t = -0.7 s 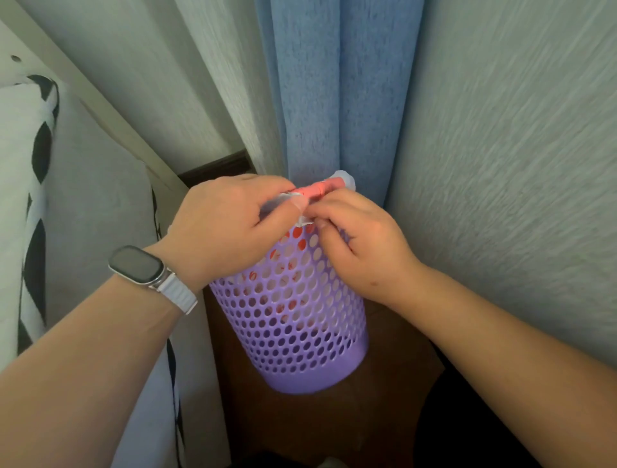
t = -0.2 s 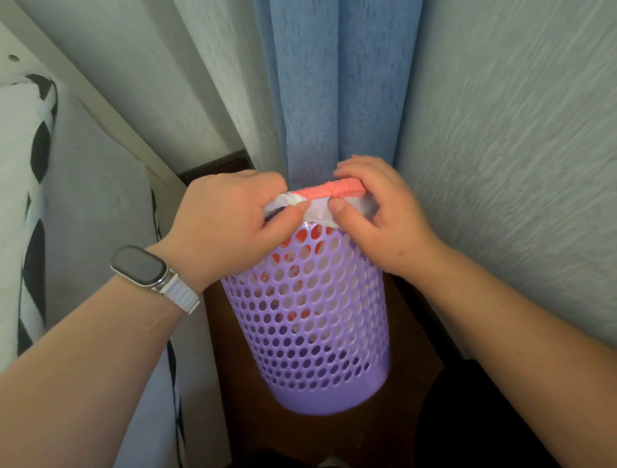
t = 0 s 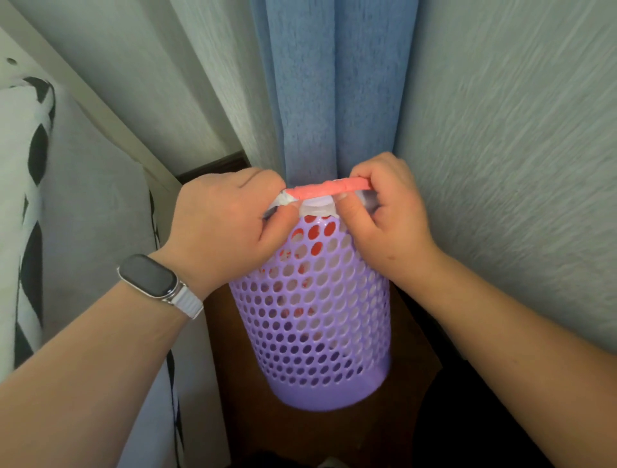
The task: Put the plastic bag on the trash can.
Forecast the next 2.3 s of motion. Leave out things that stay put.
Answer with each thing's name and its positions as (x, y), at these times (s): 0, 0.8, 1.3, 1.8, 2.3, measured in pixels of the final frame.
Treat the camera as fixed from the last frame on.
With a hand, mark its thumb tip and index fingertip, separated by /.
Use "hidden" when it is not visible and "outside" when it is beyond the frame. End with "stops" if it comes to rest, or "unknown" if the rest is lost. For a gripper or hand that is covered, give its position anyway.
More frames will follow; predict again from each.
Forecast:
purple perforated trash can: (313, 301) (288, 267) (307, 301) (297, 268) (279, 257)
white plastic bag with red print: (313, 196) (304, 196) (311, 224) (289, 217) (271, 235)
left hand: (293, 191)/(270, 202) (264, 205)/(274, 204) (289, 213)/(285, 210) (287, 254)/(286, 252) (276, 292)/(271, 287)
right hand: (341, 185)/(350, 189) (337, 199)/(353, 209) (320, 211)/(330, 202) (325, 243)/(334, 241) (316, 276)/(318, 272)

